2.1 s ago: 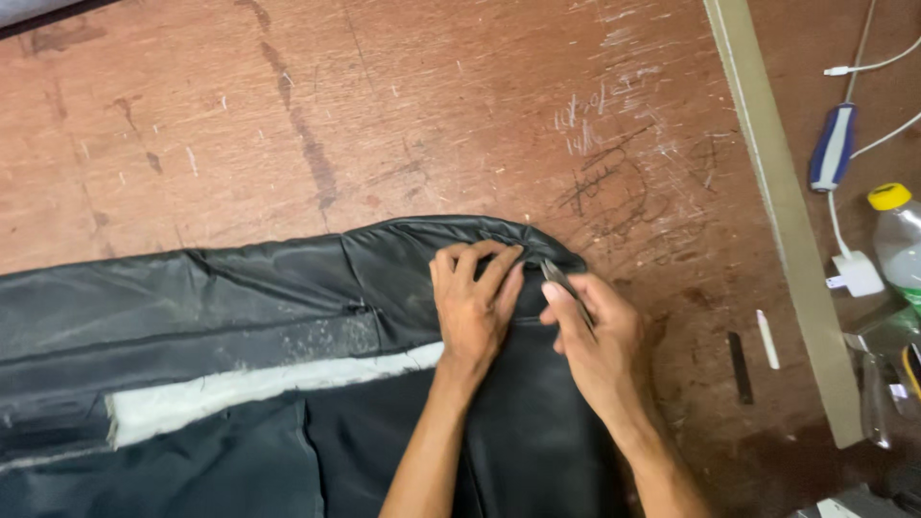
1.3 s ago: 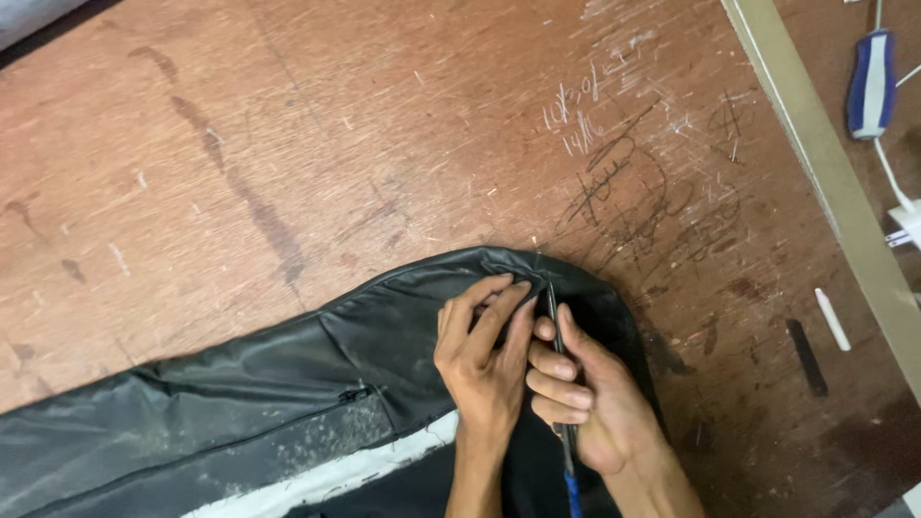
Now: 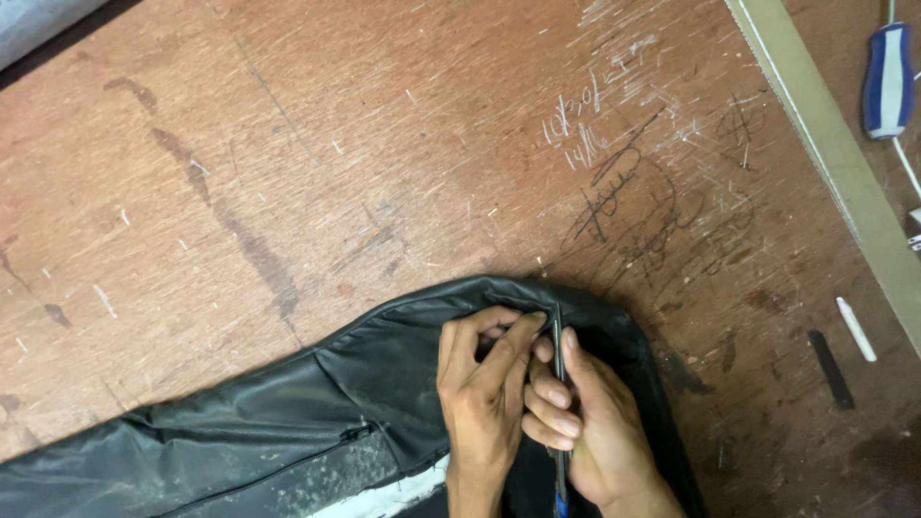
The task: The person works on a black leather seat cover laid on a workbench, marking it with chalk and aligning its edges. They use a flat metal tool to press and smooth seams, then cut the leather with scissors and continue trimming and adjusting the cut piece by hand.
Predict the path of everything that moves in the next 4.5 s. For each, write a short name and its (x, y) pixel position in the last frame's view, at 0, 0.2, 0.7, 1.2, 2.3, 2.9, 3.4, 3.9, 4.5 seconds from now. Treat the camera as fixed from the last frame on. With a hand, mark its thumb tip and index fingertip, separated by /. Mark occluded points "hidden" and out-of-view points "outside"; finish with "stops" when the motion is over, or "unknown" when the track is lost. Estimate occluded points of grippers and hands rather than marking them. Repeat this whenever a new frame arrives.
blue-handled scissors: (560, 417) (558, 415) (557, 414) (566, 427) (606, 440) (592, 420) (589, 423) (575, 419) (640, 345)
left hand: (529, 341)/(535, 314) (530, 341)/(535, 314) (529, 345)/(535, 318) (525, 335)/(525, 314) (543, 345)/(536, 323) (541, 350)/(539, 327) (544, 357)/(546, 331) (542, 353)/(539, 329) (519, 333)/(516, 315)
right hand: (576, 338)/(546, 359) (577, 342)/(545, 359) (575, 340)/(550, 367) (585, 367)/(558, 394) (607, 376)/(593, 417) (596, 348)/(569, 387) (590, 346)/(565, 385) (581, 356)/(566, 399) (595, 339)/(596, 323)

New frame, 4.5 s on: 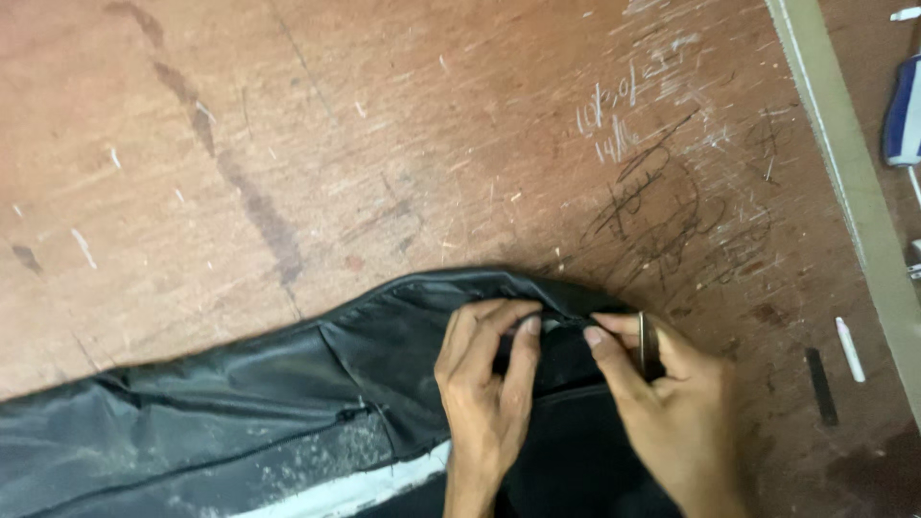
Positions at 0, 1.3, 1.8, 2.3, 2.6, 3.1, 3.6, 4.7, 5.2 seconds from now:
blue-handled scissors: (642, 348) (724, 277) stops
flat dark metal blade: (820, 386) (820, 386) (820, 386) (820, 386) (820, 386) (786, 394) (580, 331) (568, 290) (573, 288)
black leather seat cover: (353, 417) (420, 489) outside (475, 457) (429, 517) outside outside (386, 490) (398, 474)
left hand: (529, 325)/(528, 306) (568, 288)/(545, 281) (556, 290)/(530, 274) (546, 297)/(523, 282) (563, 287)/(548, 274) (562, 293)/(538, 270) (570, 295)/(552, 292) (553, 303)/(546, 311) (563, 315)/(558, 325)
right hand: (600, 338)/(602, 322) (820, 312)/(827, 271) (781, 345)/(779, 313) (844, 335)/(847, 304) (792, 379)/(802, 349) (761, 369)/(750, 349) (520, 313)/(499, 316) (532, 279)/(523, 284) (531, 287)/(517, 289)

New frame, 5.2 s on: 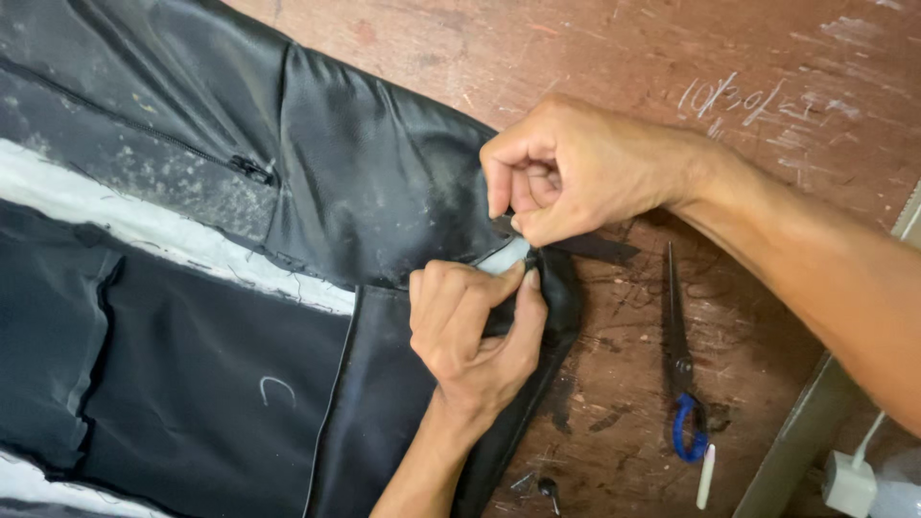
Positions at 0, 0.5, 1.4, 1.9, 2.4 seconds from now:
flat dark metal blade: (573, 242) (591, 248) (627, 288) (610, 277) (610, 283)
black leather seat cover: (259, 281) (249, 274) (238, 275) (247, 279) (246, 281)
left hand: (530, 275)/(520, 277) (529, 279)/(517, 278) (528, 305)/(518, 287) (526, 310)/(521, 305) (520, 331)/(512, 325)
right hand: (523, 229)/(509, 221) (533, 243)/(516, 239) (545, 266)/(524, 254) stops

